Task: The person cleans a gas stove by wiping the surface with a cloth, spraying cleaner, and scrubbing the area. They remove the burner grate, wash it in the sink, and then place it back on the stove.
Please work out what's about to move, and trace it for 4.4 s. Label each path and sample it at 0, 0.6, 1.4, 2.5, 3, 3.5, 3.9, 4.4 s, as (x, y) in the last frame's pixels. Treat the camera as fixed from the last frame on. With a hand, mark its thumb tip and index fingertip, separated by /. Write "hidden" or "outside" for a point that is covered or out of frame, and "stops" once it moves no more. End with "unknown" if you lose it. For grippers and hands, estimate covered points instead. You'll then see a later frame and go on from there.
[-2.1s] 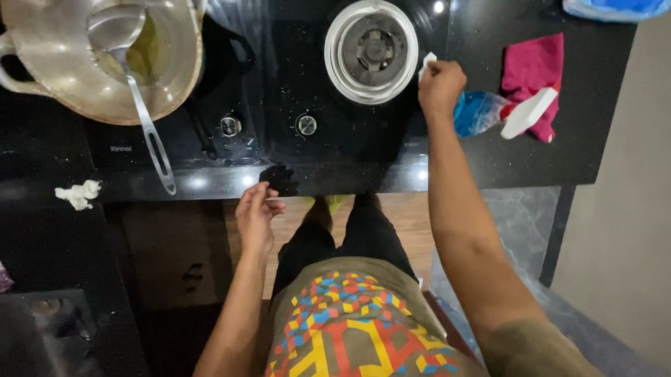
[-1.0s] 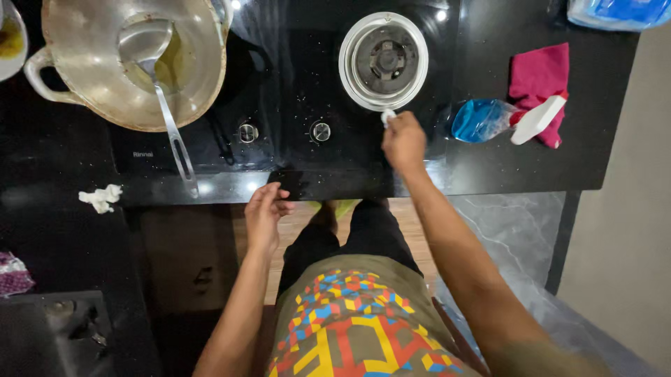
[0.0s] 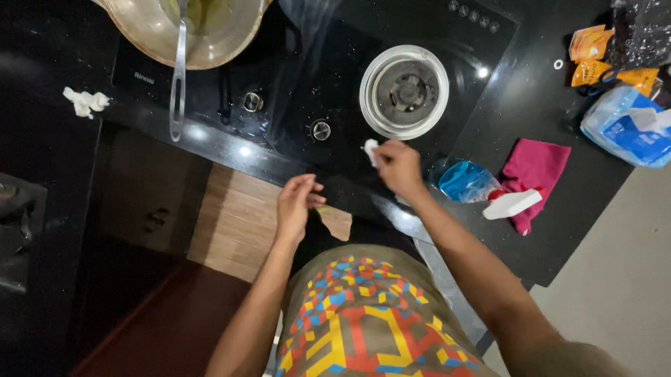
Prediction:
small white tissue wad: (371, 150) (454, 83) (411, 133) (458, 61) (432, 62) (413, 55) hidden hidden
left hand: (309, 180)/(313, 177) (338, 174)/(341, 173) (302, 177)/(307, 176) (276, 187)/(281, 184) (283, 180)/(288, 176) (267, 176)/(271, 173) (268, 173)/(273, 171) (269, 178)/(272, 174)
right hand: (378, 155)/(375, 149) (450, 93)/(454, 84) (408, 135)/(417, 126) (457, 70)/(463, 61) (434, 59)/(448, 61) (424, 51)/(431, 44) (395, 50)/(397, 49) (356, 92)/(362, 90)

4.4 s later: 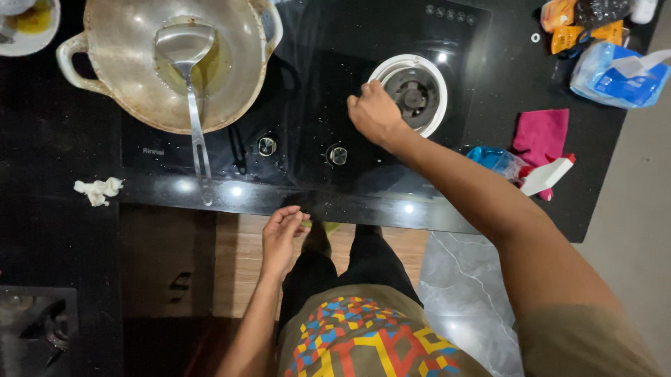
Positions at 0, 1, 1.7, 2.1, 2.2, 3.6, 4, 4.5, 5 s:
small white tissue wad: hidden (435, 123) (420, 137) (426, 134) (422, 137) hidden (417, 59) (411, 55) (460, 54)
left hand: (298, 215)/(298, 209) (331, 207)/(331, 202) (334, 204)/(333, 199) (338, 201)/(337, 196) (337, 202)/(336, 197) (295, 220)/(294, 213) (305, 210)/(304, 203) (351, 184)/(348, 176) (402, 147)/(380, 107)
right hand: (358, 110)/(363, 107) (439, 123)/(443, 119) (427, 137)/(428, 135) (431, 131)/(432, 131) (428, 132)/(430, 132) (376, 69)/(384, 59) (422, 57)/(436, 51) (425, 55)/(424, 51) (462, 58)/(463, 63)

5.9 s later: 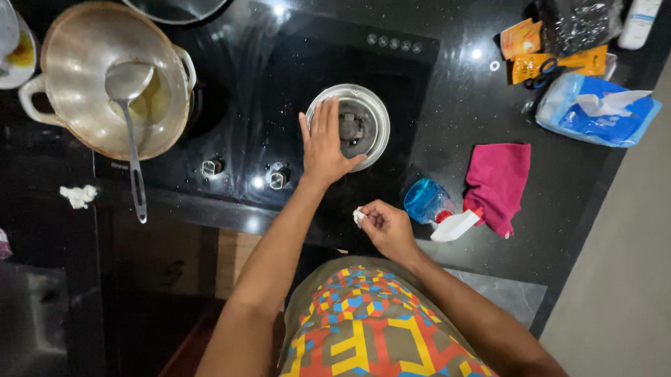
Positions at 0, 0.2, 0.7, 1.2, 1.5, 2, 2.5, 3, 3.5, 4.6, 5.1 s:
small white tissue wad: (360, 217) (358, 214) (371, 196) (388, 127) (376, 117) (377, 136) (362, 162) (342, 168) (325, 160) (103, 209) (43, 220)
dark metal burner ring: (350, 126) (349, 126) (324, 126) (272, 191) (273, 195) (260, 194) (259, 193) (255, 194) (253, 195) (225, 257) (134, 301)
left hand: (365, 159)/(332, 96) (364, 159)/(339, 92) (344, 151)/(291, 87) (301, 215)/(239, 164) (299, 221)/(240, 166) (284, 223)/(228, 161) (278, 224)/(227, 160) (272, 227)/(225, 158) (270, 226)/(223, 159) (241, 278)/(165, 249) (142, 311)/(64, 321)
right hand: (359, 218)/(361, 216) (358, 216)/(360, 214) (370, 194)/(373, 195) (390, 125)/(394, 123) (379, 116)/(382, 109) (386, 135)/(388, 131) (369, 162)/(371, 158) (350, 166)/(353, 165) (333, 157)/(334, 159) (171, 178)/(166, 171) (85, 194)/(84, 189)

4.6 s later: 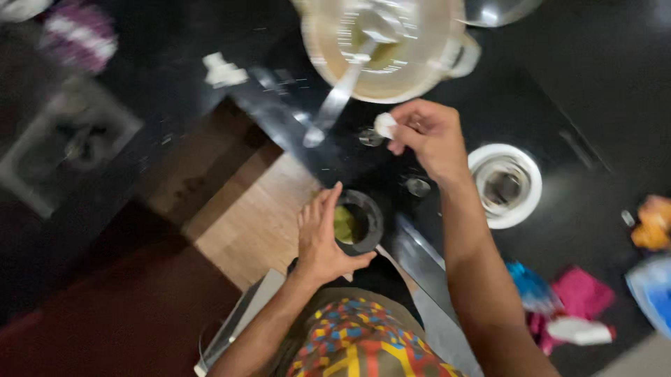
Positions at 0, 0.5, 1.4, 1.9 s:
small white tissue wad: (385, 126) (196, 69) (264, 85) hidden
dark metal burner ring: (353, 222) (214, 202) (347, 188) (499, 227)
left hand: (370, 253)/(335, 184) (247, 220)/(174, 180) (365, 219)/(330, 145) (494, 263)/(507, 183)
right hand: (391, 130)/(392, 121) (223, 70)/(225, 65) (588, 116)/(599, 105) (670, 290)/outside

